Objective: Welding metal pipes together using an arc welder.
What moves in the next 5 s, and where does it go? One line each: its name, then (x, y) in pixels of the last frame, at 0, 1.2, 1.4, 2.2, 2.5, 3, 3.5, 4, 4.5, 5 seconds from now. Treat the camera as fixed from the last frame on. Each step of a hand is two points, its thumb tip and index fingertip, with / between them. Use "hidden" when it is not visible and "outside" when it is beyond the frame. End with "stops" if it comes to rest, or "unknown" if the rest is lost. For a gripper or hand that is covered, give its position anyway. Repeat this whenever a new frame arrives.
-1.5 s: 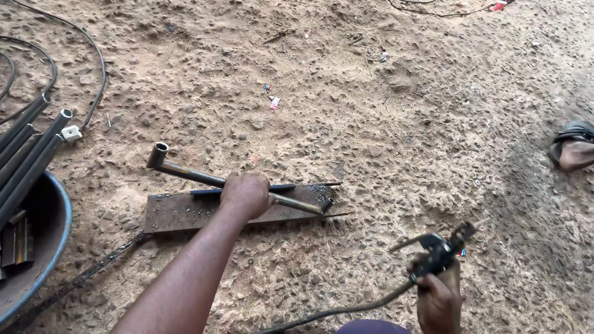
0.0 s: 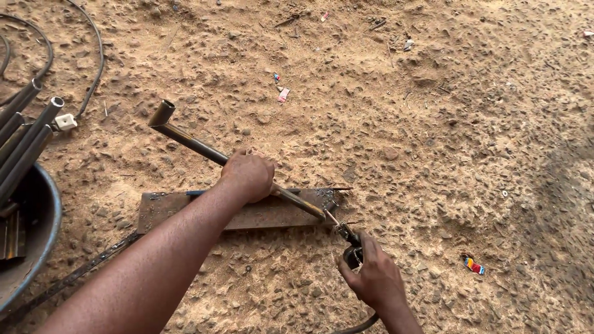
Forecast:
metal pipe with short end stubs: (239, 170) (233, 206) (232, 208) (231, 210) (233, 213) (234, 213) (234, 214) stops
left hand: (276, 191)/(260, 183) (269, 209)/(254, 203) (271, 211)/(254, 206) (271, 214)/(256, 211) (269, 214)/(256, 208) (272, 217)/(257, 215) (271, 217)/(254, 209) (270, 218)/(256, 213) stops
right hand: (340, 263)/(363, 231) (346, 266)/(369, 239) (341, 261)/(364, 237) (340, 258)/(361, 234) (344, 261)/(364, 239) (342, 261)/(361, 239) (343, 263)/(363, 240) stops

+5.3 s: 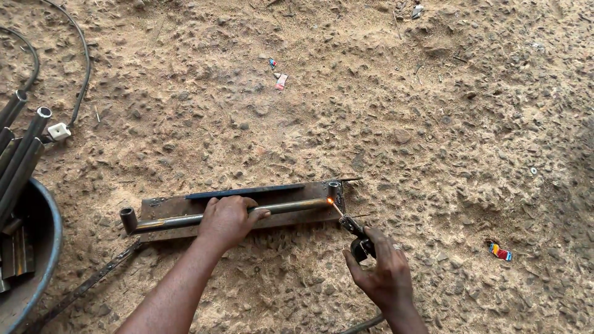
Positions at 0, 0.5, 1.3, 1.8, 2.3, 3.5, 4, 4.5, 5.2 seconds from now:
metal pipe with short end stubs: (232, 214) (232, 222) (238, 256) (237, 258) (240, 258) (243, 260) stops
black welding electrode holder with cable: (360, 239) (366, 239) (374, 267) (373, 269) (373, 268) (374, 270) (377, 269) (373, 271) (417, 278)
left hand: (269, 214)/(254, 209) (268, 219)/(254, 215) (268, 247)/(258, 251) (269, 249)/(264, 250) (267, 250)/(259, 250) stops
right hand: (348, 255)/(368, 230) (351, 254)/(371, 231) (361, 283)/(377, 255) (359, 285)/(365, 252) (359, 285)/(377, 255) (360, 284)/(378, 257) (363, 285)/(381, 257) (360, 286)/(377, 257) (399, 283)/(420, 267)

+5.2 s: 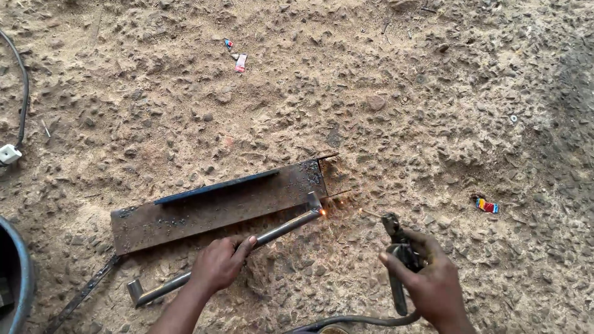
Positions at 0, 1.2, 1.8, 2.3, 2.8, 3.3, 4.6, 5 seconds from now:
metal pipe with short end stubs: (229, 255) (228, 258) (226, 258) (221, 258) (216, 256) stops
black welding electrode holder with cable: (400, 250) (364, 251) (364, 252) (375, 249) (365, 241) (354, 231) (346, 228) (347, 229)
left hand: (251, 243)/(244, 244) (249, 257)/(233, 264) (247, 259)/(233, 266) (252, 256)/(230, 263) (249, 240)/(230, 260) (241, 245)/(226, 246) stops
right hand: (383, 258)/(404, 238) (345, 270)/(361, 237) (345, 271)/(361, 239) (356, 268)/(374, 238) (345, 257)/(366, 228) (333, 249)/(354, 217) (323, 245)/(340, 214) (328, 247)/(345, 217)

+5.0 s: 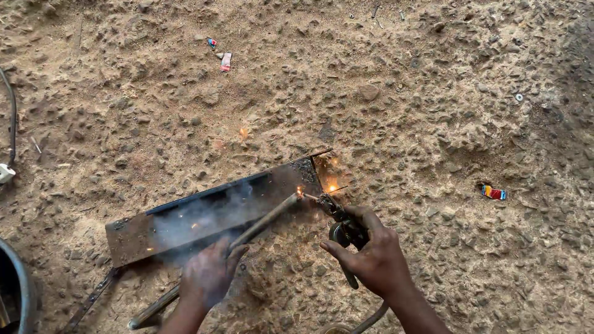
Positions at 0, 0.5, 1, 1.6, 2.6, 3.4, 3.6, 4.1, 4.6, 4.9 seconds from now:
metal pipe with short end stubs: (218, 257) (218, 257) (218, 257) (219, 259) (219, 250) (222, 248) (222, 256) (243, 239) stops
black welding electrode holder with cable: (345, 226) (345, 225) (343, 225) (345, 228) (395, 239) (387, 240) (378, 239) (369, 239) (352, 212) (347, 213)
left hand: (242, 250)/(228, 247) (244, 252)/(228, 245) (241, 253)/(227, 239) (244, 251)/(229, 250) (244, 249)/(223, 237) (242, 237)/(232, 239) (247, 234)/(241, 240) (274, 217)/(265, 228) stops
right hand: (326, 246)/(342, 213) (323, 247)/(341, 214) (325, 247)/(343, 214) (324, 247)/(340, 216) (375, 255)/(398, 224) (364, 260)/(386, 226) (358, 260)/(379, 227) (347, 255)/(373, 226) (331, 225)/(360, 201) (324, 225)/(347, 196)

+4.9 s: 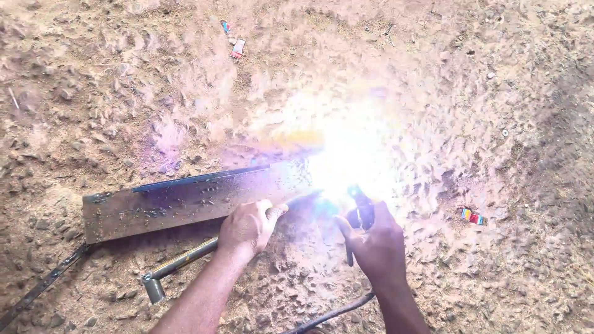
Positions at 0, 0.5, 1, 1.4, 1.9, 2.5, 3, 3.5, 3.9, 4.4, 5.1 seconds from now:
left hand: (283, 209)/(272, 218) (282, 210)/(270, 216) (282, 208)/(273, 215) (282, 208)/(272, 215) (282, 207)/(271, 220) (282, 209)/(268, 203) (286, 205)/(271, 198) (289, 206)/(271, 199) (286, 210)/(268, 193) (281, 209)/(268, 202) (286, 210)/(266, 211)
right hand: (336, 220)/(362, 195) (338, 221)/(369, 199) (339, 223)/(365, 202) (339, 223)/(367, 200) (342, 229)/(367, 209) (348, 228)/(376, 207) (336, 223)/(366, 198) (334, 223)/(359, 203) (340, 231)/(372, 206) (339, 230)/(368, 207) (331, 225)/(361, 199)

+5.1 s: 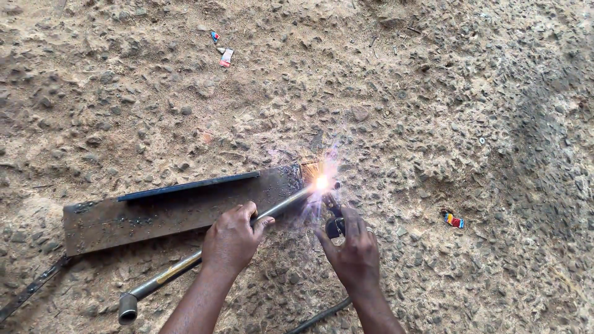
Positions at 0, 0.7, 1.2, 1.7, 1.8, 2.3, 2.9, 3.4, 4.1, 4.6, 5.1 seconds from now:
metal pipe with short end stubs: (227, 240) (227, 233) (228, 234) (228, 233) (228, 235) (228, 233) (235, 227) (200, 166) (184, 173) (182, 179) (185, 183)
black welding electrode holder with cable: (336, 219) (346, 218) (340, 214) (339, 215) (340, 214) (358, 218) (403, 252) (407, 262) (327, 216) (322, 210) (323, 212)
left hand: (271, 219)/(250, 221) (268, 220)/(253, 216) (270, 220)/(254, 217) (269, 222)/(256, 217) (269, 221)/(256, 218) (266, 220)/(252, 212) (265, 216)/(259, 211) (212, 164)/(215, 164) (207, 166)/(200, 185) (206, 172)/(198, 192) (205, 175)/(205, 190)
right hand: (316, 234)/(344, 208) (326, 232)/(350, 208) (320, 227)/(349, 202) (320, 227)/(342, 197) (320, 227)/(347, 200) (332, 229)/(358, 209) (386, 256)/(412, 237) (406, 261)/(418, 243) (306, 232)/(332, 203) (301, 224)/(326, 196) (302, 227)/(327, 201)

